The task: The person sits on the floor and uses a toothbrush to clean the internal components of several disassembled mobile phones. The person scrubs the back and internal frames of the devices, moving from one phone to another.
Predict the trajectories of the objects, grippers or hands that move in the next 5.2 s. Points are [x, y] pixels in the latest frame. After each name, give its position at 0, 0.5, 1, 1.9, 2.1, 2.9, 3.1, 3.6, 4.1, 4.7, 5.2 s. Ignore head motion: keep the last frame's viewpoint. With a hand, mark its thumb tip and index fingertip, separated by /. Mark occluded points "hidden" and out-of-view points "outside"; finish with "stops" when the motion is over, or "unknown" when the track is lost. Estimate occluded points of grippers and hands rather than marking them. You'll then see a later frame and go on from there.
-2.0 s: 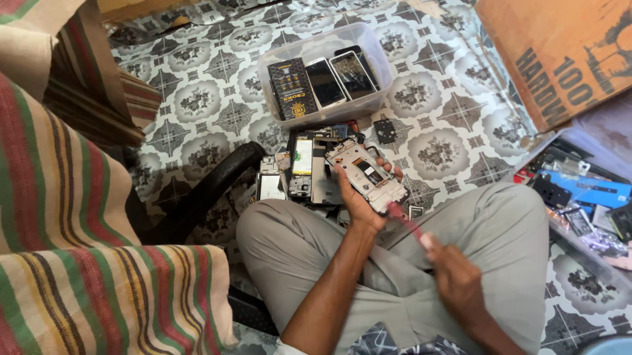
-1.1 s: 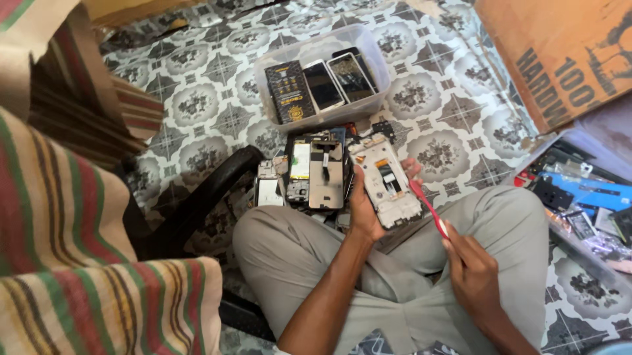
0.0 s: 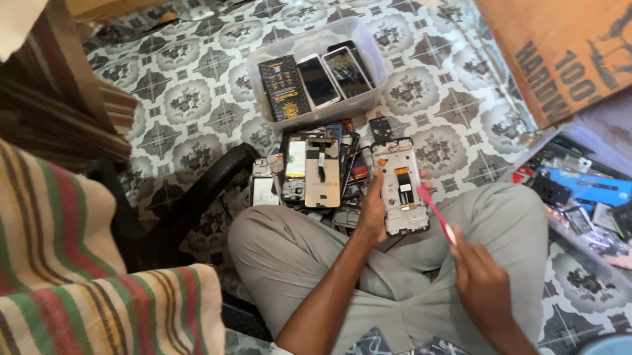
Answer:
pink toothbrush: [438, 215] [424, 224] [431, 178] [423, 202] [430, 215] [445, 211] [440, 194] [412, 240] [403, 241] [424, 219] [425, 206]
silver phone inner frame: [401, 187] [405, 188] [412, 197] [410, 196] [409, 194] [407, 193] [405, 193] [397, 185] [385, 178] [376, 174] [372, 175]
left hand: [376, 169]/[416, 167] [375, 167]/[419, 168] [381, 172]/[432, 187] [373, 169]/[429, 178] [370, 168]/[426, 178] [372, 164]/[426, 176] [374, 164]/[425, 175] [368, 159]/[416, 170] [350, 158]/[401, 160] [338, 162]/[389, 154] [335, 166]/[381, 153]
right hand: [455, 253]/[456, 229] [450, 250]/[442, 230] [460, 210]/[456, 191] [455, 230]/[445, 211] [468, 241]/[451, 217] [472, 230]/[463, 220] [474, 225]/[465, 204] [450, 262]/[437, 249] [434, 267]/[429, 249] [447, 250]/[441, 230] [442, 243]/[436, 241]

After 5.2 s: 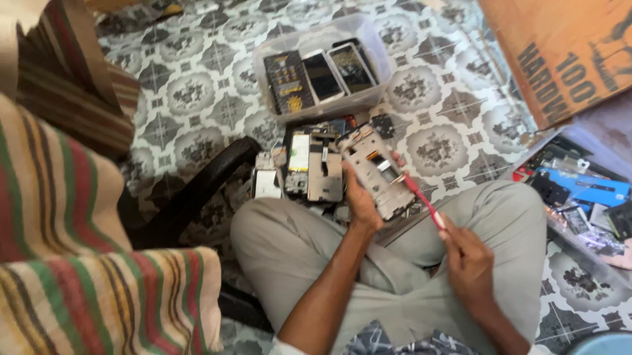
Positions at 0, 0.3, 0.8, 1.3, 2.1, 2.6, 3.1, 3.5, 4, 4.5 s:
pink toothbrush: [427, 204] [438, 206] [419, 220] [426, 203] [432, 206] [422, 195] [422, 177] [479, 153] [435, 183] [438, 180]
silver phone inner frame: [376, 172] [376, 169] [370, 168] [373, 170] [379, 170] [384, 175] [392, 179] [403, 181] [414, 201] [409, 201]
left hand: [340, 161]/[386, 150] [338, 162]/[383, 149] [332, 161]/[377, 144] [334, 162]/[381, 147] [340, 165]/[386, 151] [350, 167]/[402, 157] [361, 164]/[406, 158] [414, 191]/[423, 162] [420, 218]/[425, 187] [412, 204]/[410, 181]
right hand: [443, 241]/[437, 239] [455, 241]/[452, 223] [438, 246]/[435, 232] [445, 236]/[441, 220] [452, 240]/[451, 221] [442, 226]/[440, 204] [438, 209]/[439, 189] [472, 191]/[474, 181] [425, 217]/[427, 204] [426, 219]/[438, 200]

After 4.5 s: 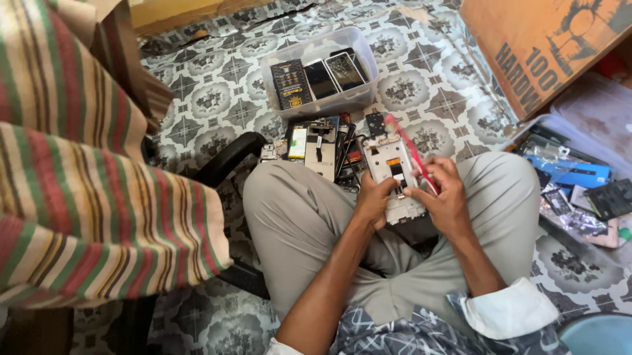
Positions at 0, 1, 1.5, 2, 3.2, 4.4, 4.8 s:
pink toothbrush: [415, 155] [379, 192] [373, 195] [367, 193] [380, 193] [400, 145] [370, 132]
left hand: [397, 182]/[395, 164] [388, 189]/[383, 172] [388, 190]/[383, 167] [386, 188]/[382, 164] [389, 186]/[389, 168] [395, 188]/[398, 170] [399, 190]/[398, 175]
right hand: [406, 190]/[416, 173] [396, 203]/[396, 191] [395, 203]/[394, 194] [392, 203]/[392, 191] [402, 199]/[400, 187] [405, 164]/[406, 158] [383, 152]/[387, 145]

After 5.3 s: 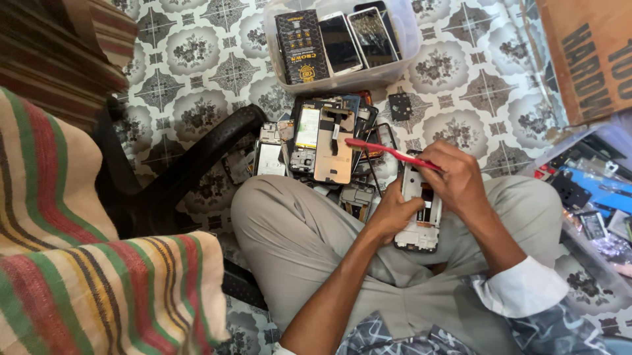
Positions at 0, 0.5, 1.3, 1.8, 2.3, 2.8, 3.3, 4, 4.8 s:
pink toothbrush: [393, 153] [482, 134] [513, 135] outside outside outside [620, 136] [493, 149] [422, 142]
silver phone inner frame: [421, 202] [380, 178] [332, 144] [327, 146] [329, 143] [331, 144] [331, 141] [334, 134] [401, 178]
black phone battery: outside outside outside outside outside [630, 257] [550, 162] [440, 176] [416, 175]
left hand: [421, 202]/[425, 183] [384, 178]/[379, 157] [325, 149]/[319, 128] [334, 146]/[314, 125] [335, 154]/[314, 129] [330, 152]/[313, 130] [343, 152]/[317, 129] [335, 144]/[324, 126] [399, 182]/[392, 155]
right hand: [419, 165]/[422, 159] [472, 160]/[475, 163] [502, 171]/[497, 170] outside outside outside [582, 162]/[584, 170] [460, 171]/[462, 178] [421, 171]/[435, 179]

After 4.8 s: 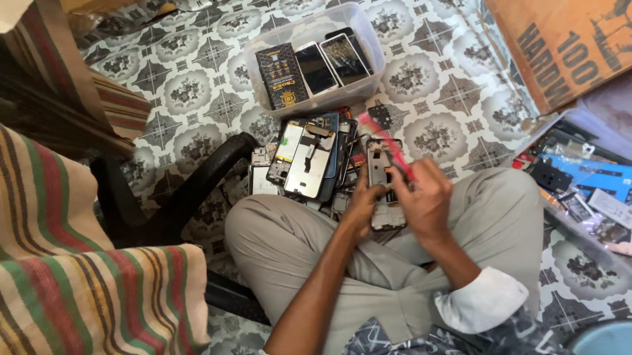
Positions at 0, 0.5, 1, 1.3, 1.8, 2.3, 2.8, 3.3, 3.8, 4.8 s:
pink toothbrush: [390, 146] [403, 161] [374, 170] [383, 164] [381, 168] [396, 169] [416, 151] [417, 154] [415, 154] [417, 160]
black phone battery: [393, 177] [369, 178] [368, 178] [375, 175] [376, 179] [376, 179] [390, 183] [392, 182] stops
left hand: [384, 186]/[376, 162] [370, 170]/[384, 157] [361, 171]/[386, 156] [354, 170]/[387, 154] [354, 168]/[389, 157] [376, 174]/[382, 159] [388, 181]/[384, 165] [392, 185]/[388, 169] [390, 187]/[386, 174] [390, 190]/[387, 174]
right hand: [394, 172]/[408, 178] [387, 193]/[402, 166] [369, 207]/[392, 173] [377, 202]/[403, 168] [377, 206]/[402, 177] [390, 196]/[402, 173] [407, 185]/[407, 176] [404, 186]/[404, 182] [401, 186]/[404, 185] [401, 193]/[402, 184]

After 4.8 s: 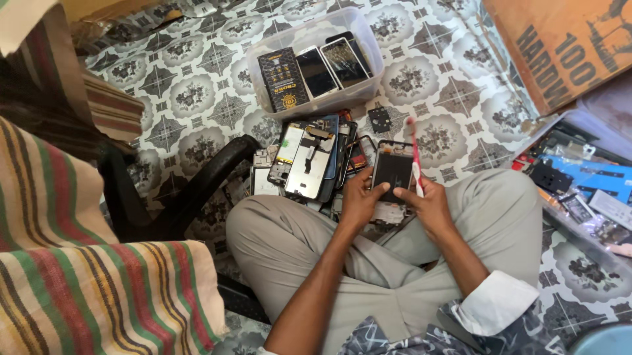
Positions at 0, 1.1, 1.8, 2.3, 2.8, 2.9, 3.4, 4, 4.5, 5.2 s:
pink toothbrush: [416, 158] [433, 149] outside outside outside outside [420, 125] [408, 176] [395, 164] [390, 153]
silver phone inner frame: [391, 181] [300, 166] stops
black phone battery: [392, 177] [304, 161] [310, 163] [307, 162] [313, 160] [311, 159] [303, 155] stops
blue phone back cover: [590, 175] [590, 175] [590, 175] [602, 179] outside [619, 143] [405, 190] [389, 163] stops
left hand: [389, 187]/[386, 172] [297, 169]/[285, 158] [301, 163]/[284, 149] [300, 155]/[283, 145] [308, 142]/[301, 130] [322, 145]/[321, 131] [388, 162]/[425, 176] [364, 149]/[406, 155] [365, 152]/[408, 161] [361, 157]/[397, 163]
right hand: [399, 190]/[400, 181] [425, 177]/[418, 182] outside outside outside outside [433, 142]/[434, 140] [440, 196]/[430, 180] [421, 188]/[418, 176] [406, 183]/[402, 164]

